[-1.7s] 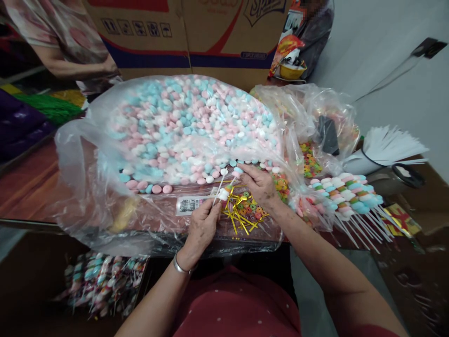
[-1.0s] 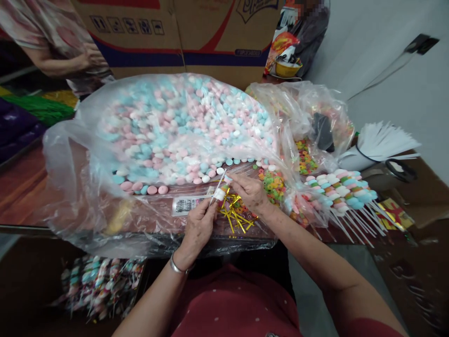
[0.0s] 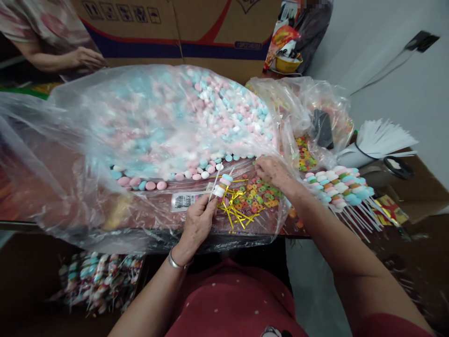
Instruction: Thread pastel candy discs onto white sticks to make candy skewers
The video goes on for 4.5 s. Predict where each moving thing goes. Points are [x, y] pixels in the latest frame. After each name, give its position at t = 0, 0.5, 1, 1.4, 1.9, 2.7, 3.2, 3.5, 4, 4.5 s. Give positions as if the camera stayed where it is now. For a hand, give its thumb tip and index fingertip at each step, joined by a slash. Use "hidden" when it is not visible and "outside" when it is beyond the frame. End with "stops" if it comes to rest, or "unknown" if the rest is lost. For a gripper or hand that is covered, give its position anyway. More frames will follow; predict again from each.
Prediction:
white stick candy skewer: [221, 188] [221, 188] [226, 190] [227, 191] [227, 191] [226, 191] [211, 183] [209, 183] [210, 183] [213, 183]
white stick candy skewer: [213, 187] [214, 187] [222, 187] [225, 188] [225, 187] [223, 187] [201, 186] [198, 183] [200, 183] [203, 184]
pink and blue candy disc pair: [227, 180] [226, 180] [231, 183] [233, 185] [233, 184] [230, 186] [213, 176] [211, 175] [212, 176] [215, 176]
left hand: [216, 200]/[218, 207] [216, 200]/[218, 208] [219, 202]/[223, 206] [220, 203]/[226, 204] [220, 203]/[225, 205] [220, 203]/[222, 209] [208, 198]/[210, 208] stops
right hand: [260, 170]/[257, 173] [258, 180]/[255, 183] [251, 172]/[252, 173] [245, 172]/[247, 171] [244, 176]/[241, 174] [240, 187]/[225, 178] [231, 159]/[228, 158] [228, 160]/[225, 159] [220, 167]/[219, 165] unknown

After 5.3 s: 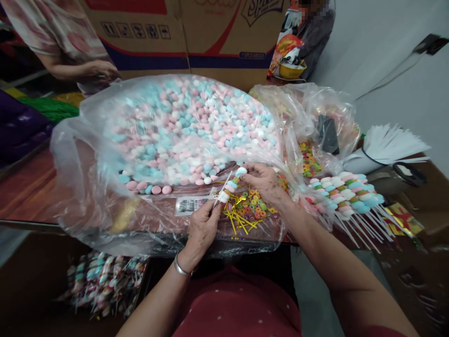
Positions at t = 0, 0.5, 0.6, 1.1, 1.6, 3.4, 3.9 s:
white stick candy skewer: [227, 191] [227, 191] [227, 191] [228, 191] [228, 191] [382, 167] hidden
white stick candy skewer: [222, 189] [222, 189] [222, 190] [224, 191] hidden hidden [205, 194]
blue and white candy disc pair: [241, 172] [240, 174] [240, 175] [236, 180] [235, 181] [370, 159] hidden
right hand: [240, 176]/[239, 168] [243, 175]/[240, 170] [243, 176]/[239, 171] [241, 182]/[235, 178] [238, 183]/[233, 177] [360, 170]/[361, 152] [345, 166]/[343, 160]

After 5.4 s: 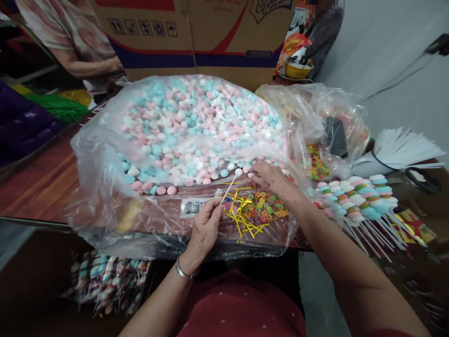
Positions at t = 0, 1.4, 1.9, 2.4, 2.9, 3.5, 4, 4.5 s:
white stick candy skewer: [227, 191] [230, 192] [229, 193] [232, 190] [238, 193] [238, 194] [236, 195] [232, 198]
pink and blue candy disc pair: hidden hidden hidden hidden [256, 172] [253, 178] [247, 181] [241, 185]
right hand: [252, 176]/[249, 176] [257, 176]/[251, 176] [253, 175]/[251, 174] [252, 178]/[247, 177] [253, 173]/[255, 171] [251, 179]/[255, 175] [246, 183]/[244, 176] [242, 191]/[234, 183]

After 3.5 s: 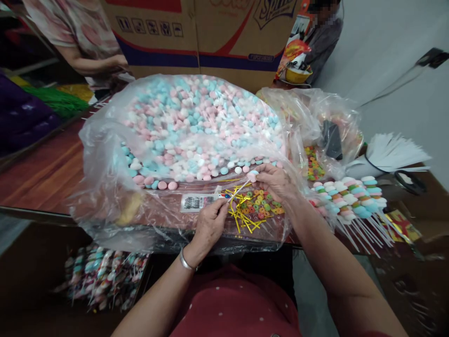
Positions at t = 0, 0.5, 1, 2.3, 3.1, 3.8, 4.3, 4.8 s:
pink and blue candy disc pair: [253, 175] [247, 178] [241, 182] [230, 197] [236, 201] stops
right hand: [251, 176]/[255, 173] [246, 180]/[244, 173] [242, 188]/[234, 179] [262, 190]/[260, 193] [257, 185]/[259, 184] [254, 188]/[255, 184] [256, 189]/[257, 187] [255, 188]/[257, 188]

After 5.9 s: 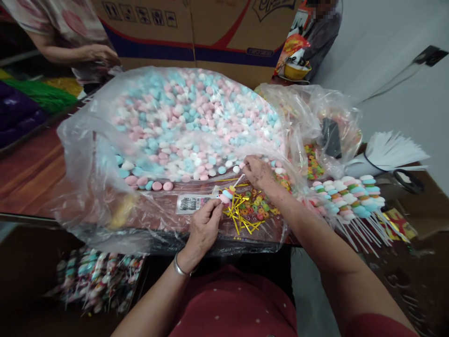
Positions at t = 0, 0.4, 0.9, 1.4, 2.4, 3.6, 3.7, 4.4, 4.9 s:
pink and white candy disc pair: hidden hidden hidden [247, 174] [242, 178] [234, 188] [234, 187] [235, 187] [238, 188]
right hand: [245, 167]/[242, 166] [236, 169]/[234, 169] [239, 169]/[235, 166] [248, 173]/[252, 170] [243, 179]/[242, 178] [271, 174]/[266, 174] [269, 175]/[264, 174] [265, 171]/[260, 170] [246, 178]/[245, 173]

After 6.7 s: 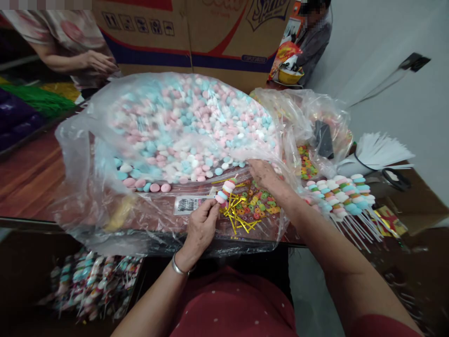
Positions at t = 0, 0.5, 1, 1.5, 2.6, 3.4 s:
right hand: [252, 168]/[246, 168] [242, 169]/[239, 166] [244, 174]/[241, 173] [242, 179]/[236, 178] [246, 174]/[247, 172] [241, 178]/[236, 174]

